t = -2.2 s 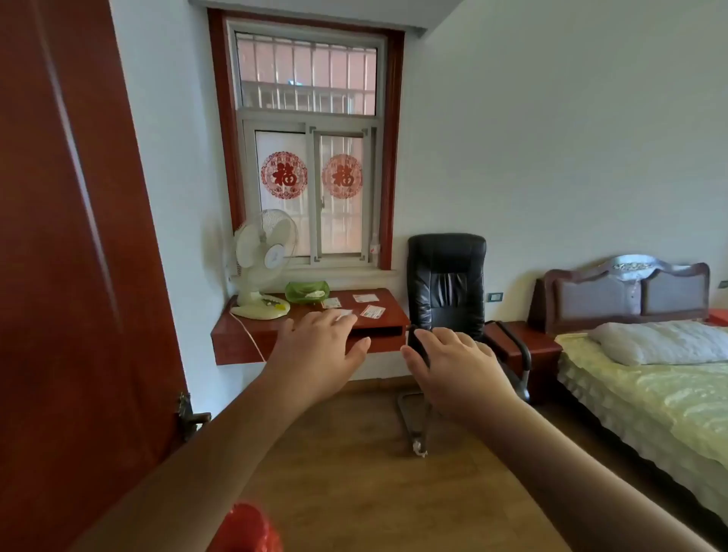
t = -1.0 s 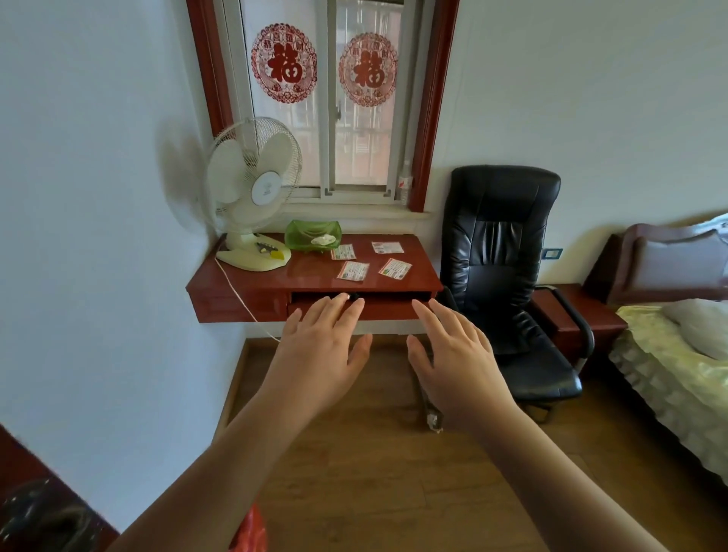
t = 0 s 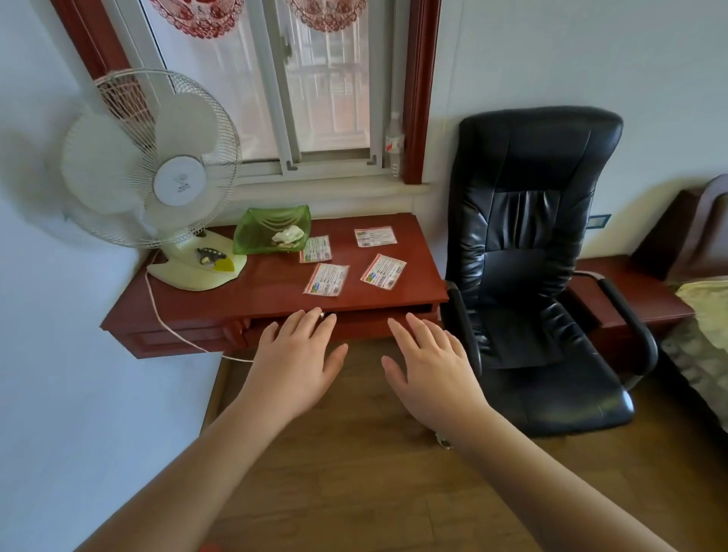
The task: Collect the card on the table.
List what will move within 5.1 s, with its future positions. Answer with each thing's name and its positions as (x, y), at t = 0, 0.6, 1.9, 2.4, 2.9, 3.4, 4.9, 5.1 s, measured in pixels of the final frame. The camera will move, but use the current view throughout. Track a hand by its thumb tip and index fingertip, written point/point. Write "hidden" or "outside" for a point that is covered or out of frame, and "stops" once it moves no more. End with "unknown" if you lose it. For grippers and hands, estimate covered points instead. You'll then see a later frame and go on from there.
red and white card packet: (326, 280) (326, 280) (326, 280) (330, 282) (331, 285) (331, 283) (330, 261) (333, 266)
red and white card packet: (383, 271) (383, 271) (383, 271) (381, 271) (382, 276) (373, 246) (377, 242) (377, 241)
left hand: (341, 346)/(330, 315) (330, 281)/(323, 269) (342, 274)/(333, 262) (336, 285)/(312, 274) (334, 284)/(307, 279) (331, 285)/(316, 276) (323, 258)/(312, 262) (324, 264)/(312, 263)
right hand: (383, 354)/(393, 313) (355, 278)/(366, 255) (369, 258)/(371, 250) (378, 270)/(383, 253) (376, 276)/(393, 259) (377, 245)/(380, 242) (378, 239)/(395, 236) (378, 239)/(396, 235)

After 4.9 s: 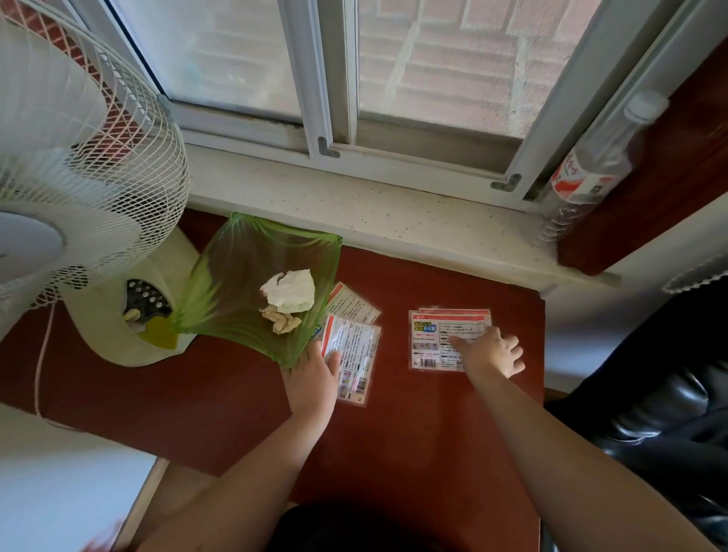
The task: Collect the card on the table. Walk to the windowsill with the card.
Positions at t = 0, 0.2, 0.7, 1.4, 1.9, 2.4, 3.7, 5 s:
red and white card packet: (348, 360) (350, 374) (352, 383) (352, 376) (346, 376) (354, 384) (360, 391) (343, 432)
red and white card packet: (448, 340) (449, 341) (445, 343) (446, 343) (456, 346) (436, 394) (449, 403) (444, 523)
red and white card packet: (345, 313) (347, 325) (356, 343) (357, 349) (351, 355) (358, 378) hidden hidden
red and white card packet: (453, 323) (453, 323) (453, 323) (458, 325) (441, 330) (424, 382) (439, 390) hidden
left hand: (336, 357)/(317, 352) (334, 371)/(314, 360) (333, 379)/(321, 373) (337, 361)/(319, 352) (332, 363)/(318, 372) (338, 372)/(332, 370) (346, 382)/(347, 372) (336, 404)/(352, 401)
right hand: (452, 336)/(488, 335) (452, 337)/(490, 334) (448, 337)/(485, 331) (453, 338)/(509, 336) (464, 341)/(475, 335) (442, 368)/(457, 342) (446, 399)/(452, 394) (453, 519)/(456, 505)

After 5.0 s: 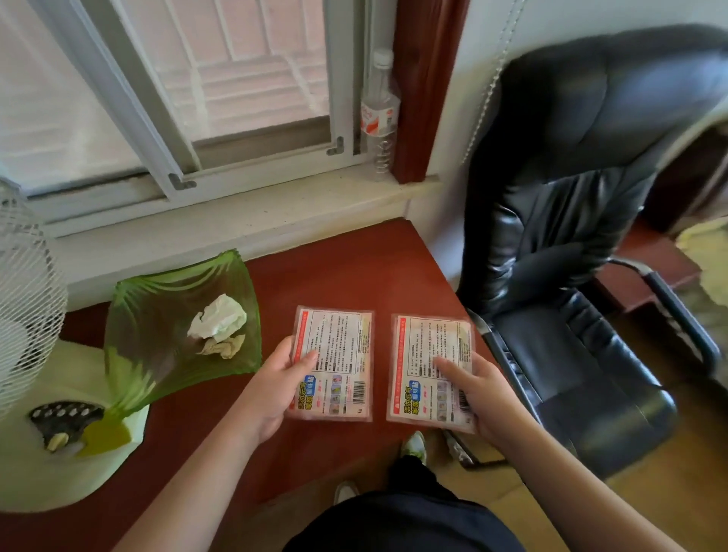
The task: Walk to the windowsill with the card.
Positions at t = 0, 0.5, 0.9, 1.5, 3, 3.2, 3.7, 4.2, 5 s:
red and white card packet: (332, 364) (453, 391) (608, 491) outside outside outside hidden hidden hidden
red and white card packet: (432, 372) (558, 454) outside outside outside hidden hidden hidden hidden
left hand: (315, 353)/(325, 339) (442, 369)/(452, 361) (597, 459)/(606, 453) outside outside outside unknown
right hand: (434, 360)/(432, 356) (578, 450)/(568, 440) outside outside unknown

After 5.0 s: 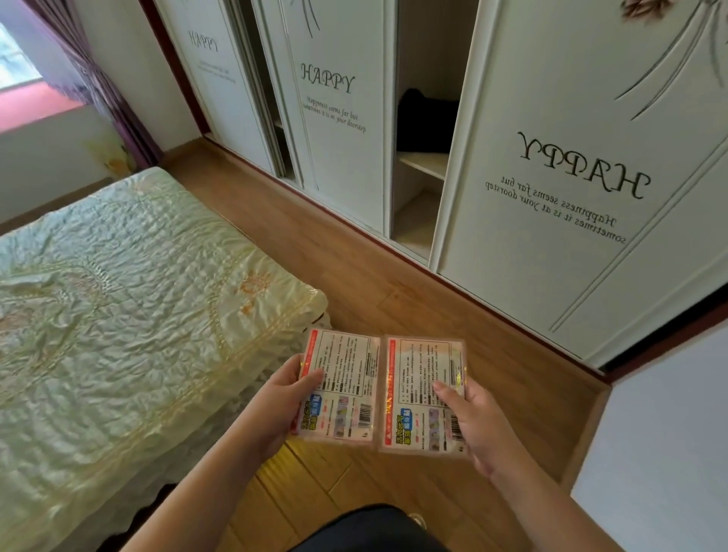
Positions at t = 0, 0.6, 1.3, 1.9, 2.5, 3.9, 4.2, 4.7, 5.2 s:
red and white card packet: (339, 386) (348, 279) (355, 185) (345, 154) (283, 131) (213, 96) (190, 92) (182, 85) (165, 68)
red and white card packet: (424, 395) (411, 283) (403, 186) (383, 144) (317, 119) (240, 87) (219, 81) (207, 75) (191, 63)
left hand: (323, 373)/(330, 362) (336, 274)/(335, 262) (346, 177)/(344, 178) (334, 151)/(334, 149) (272, 127)/(272, 127) (204, 94)/(204, 94) (181, 90)/(181, 90) (173, 82)/(174, 84) (157, 65)/(157, 67)
right hand: (434, 384)/(425, 378) (417, 275)/(411, 274) (407, 178)/(402, 179) (385, 139)/(381, 138) (318, 112)/(315, 114) (240, 81)/(238, 84) (218, 75)/(217, 78) (207, 70)/(206, 73) (190, 57)/(189, 61)

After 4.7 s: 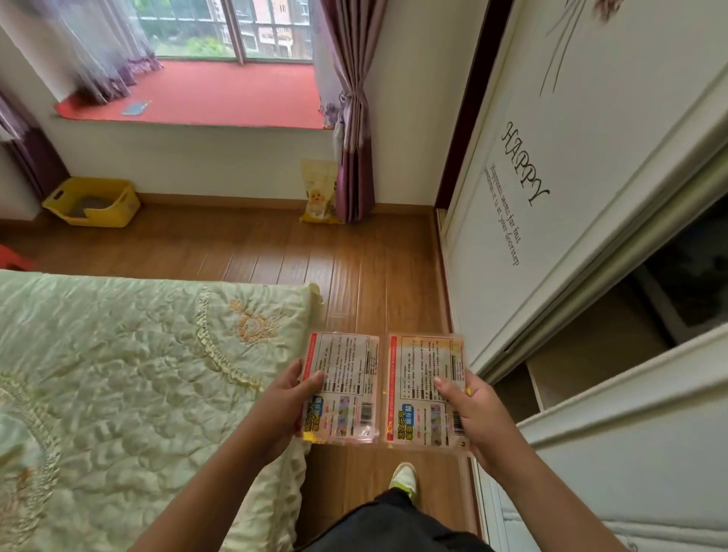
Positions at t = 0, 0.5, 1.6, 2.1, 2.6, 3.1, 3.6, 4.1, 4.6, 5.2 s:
red and white card packet: (341, 387) (359, 281) (309, 153) (315, 114) (273, 103) (227, 97) (199, 71) (168, 69) (109, 61) (82, 60)
red and white card packet: (427, 390) (430, 284) (355, 151) (354, 115) (309, 99) (262, 85) (231, 69) (198, 63) (141, 54) (115, 55)
left hand: (321, 376)/(328, 365) (345, 272)/(348, 266) (300, 147)/(302, 149) (307, 107)/(307, 111) (264, 95)/(263, 101) (218, 92)/(218, 95) (189, 67)/(189, 68) (159, 64)/(160, 67) (98, 57)/(98, 58) (73, 56)/(73, 58)
right hand: (436, 381)/(431, 370) (438, 273)/(432, 271) (359, 145)/(355, 145) (356, 109)/(352, 110) (310, 91)/(306, 95) (263, 80)/(259, 82) (231, 63)/(227, 66) (197, 57)/(194, 60) (140, 48)/(137, 51) (114, 50)/(112, 53)

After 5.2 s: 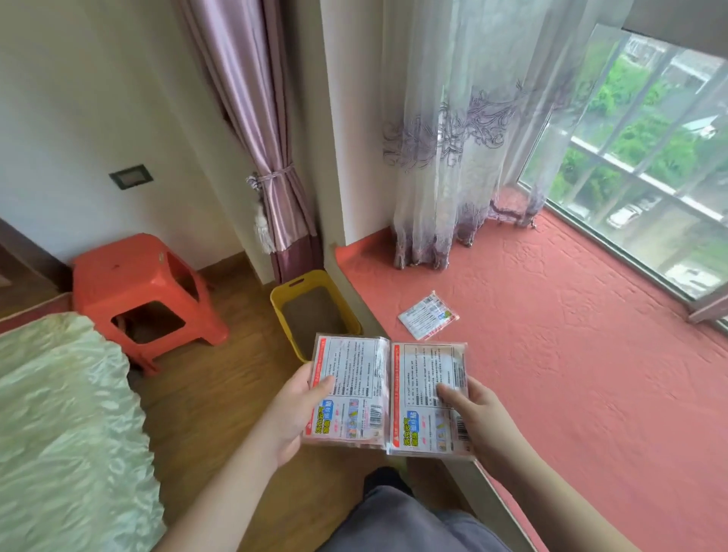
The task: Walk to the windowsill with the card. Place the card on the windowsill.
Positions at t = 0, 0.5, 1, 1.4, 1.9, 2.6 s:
red and white card packet: (348, 390) (367, 282) (391, 231) (410, 230) (440, 264) hidden
red and white card packet: (430, 398) (443, 291) (431, 252) (435, 253) (444, 279) (425, 312)
left hand: (336, 378)/(340, 366) (360, 268)/(363, 262) (388, 219)/(395, 216) (410, 222)/(420, 218) (441, 242)/(451, 260) (420, 293)/(425, 291)
right hand: (439, 386)/(432, 380) (452, 282)/(445, 278) (439, 248)/(435, 242) (443, 253)/(443, 248) (452, 279)/(456, 276) (440, 323)/(442, 319)

